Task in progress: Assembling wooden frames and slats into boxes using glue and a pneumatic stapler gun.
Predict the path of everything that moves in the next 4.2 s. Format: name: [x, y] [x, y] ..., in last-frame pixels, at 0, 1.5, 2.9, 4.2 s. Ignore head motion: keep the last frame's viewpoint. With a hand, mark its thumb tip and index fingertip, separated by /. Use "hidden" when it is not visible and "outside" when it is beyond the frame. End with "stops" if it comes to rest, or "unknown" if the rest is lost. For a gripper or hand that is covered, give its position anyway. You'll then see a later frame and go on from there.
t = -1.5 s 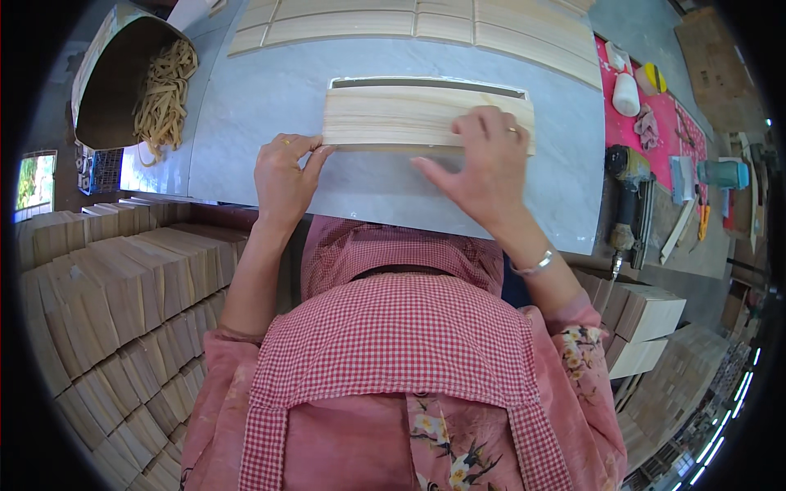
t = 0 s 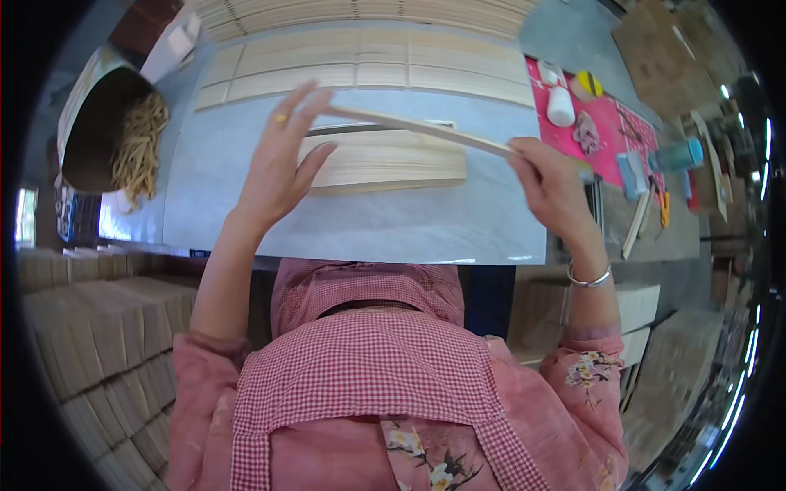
wooden box with flat panel: [383, 160] [383, 160] [370, 165] [355, 162]
narrow wooden slat: [424, 128] [371, 119] [368, 129] [348, 127]
left hand: [318, 142]/[320, 95] [287, 126]/[289, 119] [280, 156]/[278, 148] [405, 186]/[409, 143]
right hand: [525, 163]/[522, 149] [463, 116]/[459, 113] [460, 142]/[461, 140] [460, 175]/[461, 180]

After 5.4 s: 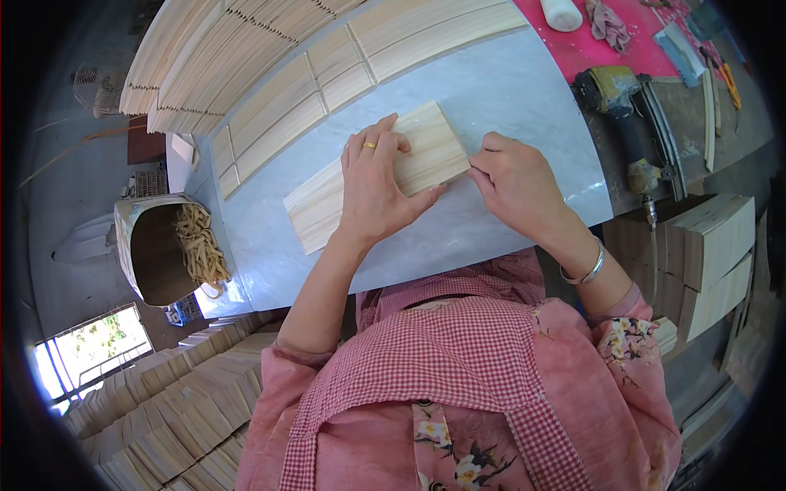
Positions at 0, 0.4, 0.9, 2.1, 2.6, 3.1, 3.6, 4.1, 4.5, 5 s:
wooden box with flat panel: [376, 179] [377, 178] [372, 178] [381, 176] [381, 176] [384, 181] [382, 185] [392, 178] stops
narrow wooden slat: [332, 168] [331, 170] [329, 169] [335, 167] [335, 167] [340, 167] [354, 160] [363, 151] stops
pneumatic stapler gun: [624, 120] [624, 120] [624, 120] [624, 120] [624, 120] [624, 120] [626, 102] [579, 159] [541, 171] [524, 148]
left hand: [435, 190]/[406, 155] [431, 190]/[407, 144] [435, 193]/[408, 121] [430, 190]/[411, 120] [430, 194]/[413, 131] [441, 187]/[414, 131] [447, 173]/[414, 107] [456, 164]/[416, 103] [456, 161]/[416, 108] [456, 167]/[418, 109]
right hand: [481, 172]/[484, 175] [482, 171]/[484, 178] [446, 139]/[446, 123] [476, 167]/[466, 150] [479, 174]/[476, 169] [500, 172]/[493, 160] [629, 130]/[646, 106] [577, 183]/[588, 164] [543, 203]/[556, 186] [524, 180]/[544, 180]

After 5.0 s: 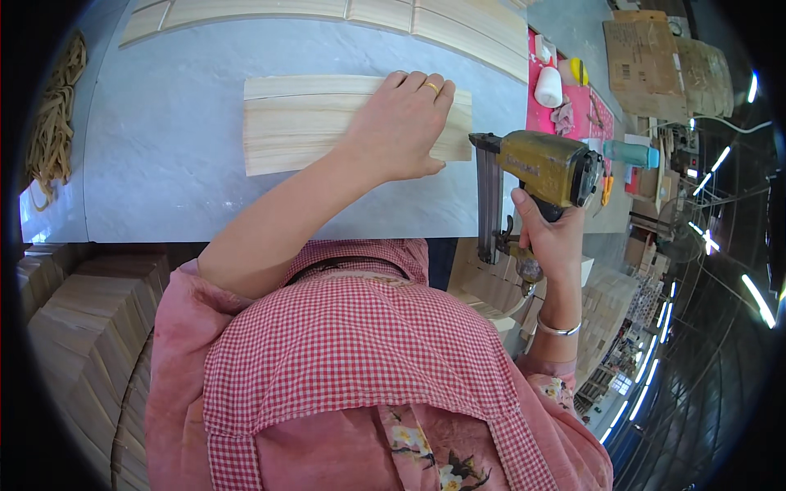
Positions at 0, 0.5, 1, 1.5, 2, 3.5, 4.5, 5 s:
wooden box with flat panel: [354, 125] [353, 128] [354, 127] [355, 129] [367, 122] [412, 116] [401, 114] [396, 112]
narrow wooden slat: [350, 85] [352, 86] [353, 87] [354, 88] [371, 85] [416, 81] [412, 83] [407, 82]
pneumatic stapler gun: [540, 179] [540, 167] [543, 125] [541, 117] [560, 149] [518, 188] [462, 186] [463, 181]
left hand: [434, 148]/[444, 85] [435, 146]/[443, 86] [436, 150]/[441, 86] [436, 152]/[441, 87] [306, 161]/[313, 75] [337, 148]/[348, 65] [348, 154]/[363, 74] [347, 157]/[364, 72]
right hand: [519, 194]/[524, 199] [520, 184]/[526, 192] [528, 139]/[535, 144] [527, 132]/[534, 139] [541, 162]/[547, 169] [498, 204]/[507, 203] [436, 219]/[452, 197] [440, 213]/[461, 183]

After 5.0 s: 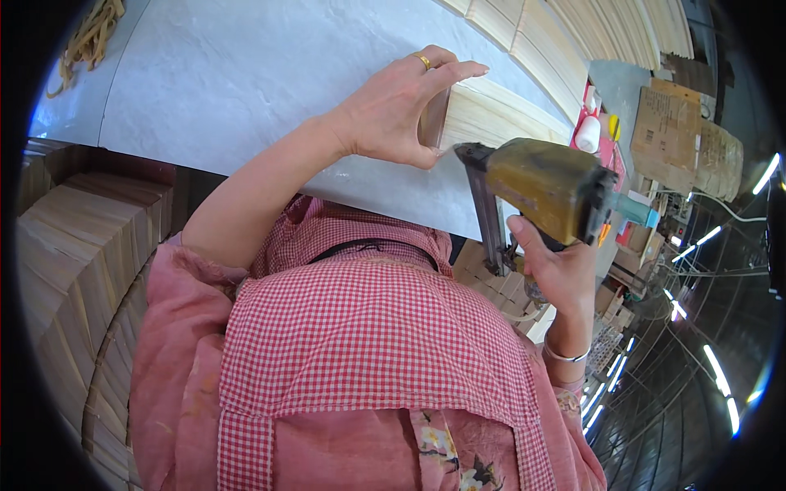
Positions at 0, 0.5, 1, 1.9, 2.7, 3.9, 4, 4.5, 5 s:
wooden box with flat panel: [494, 120] [484, 108] [473, 127] [469, 124] [511, 129] [511, 133] [513, 134] [529, 85] [199, 58]
narrow wooden slat: [513, 99] [509, 94] [483, 82] [455, 80] [521, 107] [517, 107] [520, 109] hidden hidden
pneumatic stapler gun: [540, 199] [542, 164] [566, 145] [555, 111] [608, 147] [597, 146] [607, 160] [567, 193] [566, 206]
left hand: [427, 143]/[483, 75] [425, 147]/[481, 68] [441, 91]/[426, 69] [440, 88]/[422, 77] [484, 145]/[509, 93] [481, 157]/[507, 106] [481, 157]/[507, 106] [466, 95]/[456, 53] [186, 153]/[162, 128]
right hand: [514, 220]/[532, 199] [512, 189]/[530, 171] [539, 175]/[555, 156] [532, 140]/[546, 121] [587, 163]/[594, 163] [577, 160]/[584, 157] [583, 171]/[590, 173] [554, 208]/[569, 204] [538, 164]/[548, 155]

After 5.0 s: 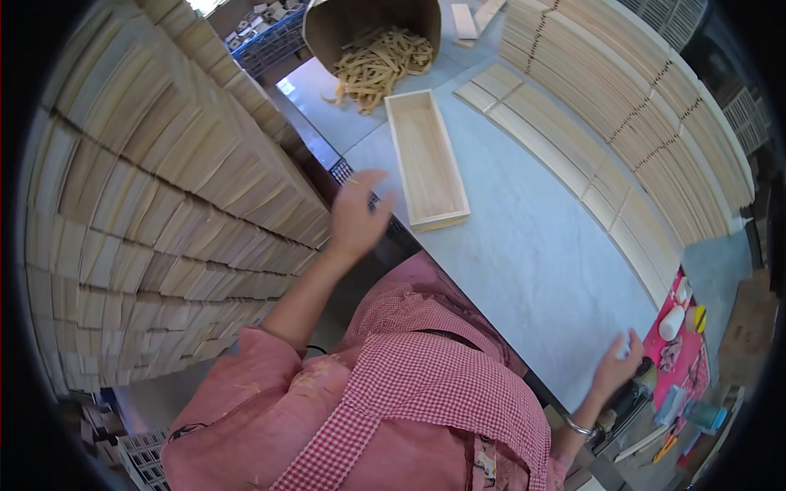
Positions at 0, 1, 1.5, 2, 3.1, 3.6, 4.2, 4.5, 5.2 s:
foldable grooved wooden frame: [577, 184] [577, 184] [577, 184] [582, 192] [591, 197] [523, 235] [522, 234] [518, 227] [498, 224]
right hand: [616, 338]/[628, 332] [512, 271]/[516, 264] [517, 292]/[522, 287] [624, 268]/[635, 255] [603, 276]/[606, 269] [526, 266]/[539, 260] [530, 267]/[541, 264] [499, 255]/[494, 231] [469, 203]/[456, 192]

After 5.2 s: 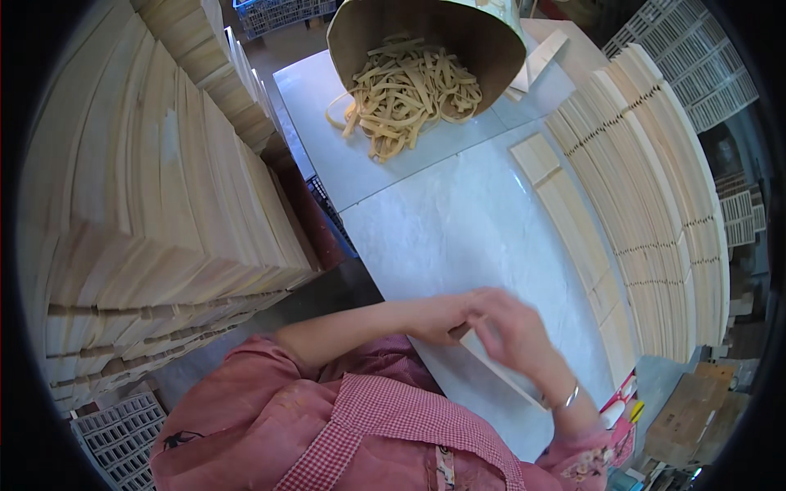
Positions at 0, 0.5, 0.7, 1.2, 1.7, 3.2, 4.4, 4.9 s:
foldable grooved wooden frame: [506, 362] [501, 347] [505, 349] [521, 344] [518, 352] [513, 343] [540, 348] [511, 333]
tan rubber band: hidden [458, 120] [466, 194] [502, 281] [472, 314] hidden hidden hidden
left hand: [456, 336]/[493, 295] [456, 342]/[496, 299] [459, 336]/[494, 295] [449, 336]/[491, 276] [452, 328]/[491, 281] [451, 314]/[460, 303] [462, 317]/[478, 296] [456, 319]/[463, 306]
right hand: [480, 318]/[471, 304] [459, 154]/[461, 146] [499, 214]/[501, 209] [512, 290]/[517, 294] [478, 337]/[485, 342] [561, 389]/[561, 375] [577, 406]/[569, 401] [607, 402]/[613, 411]

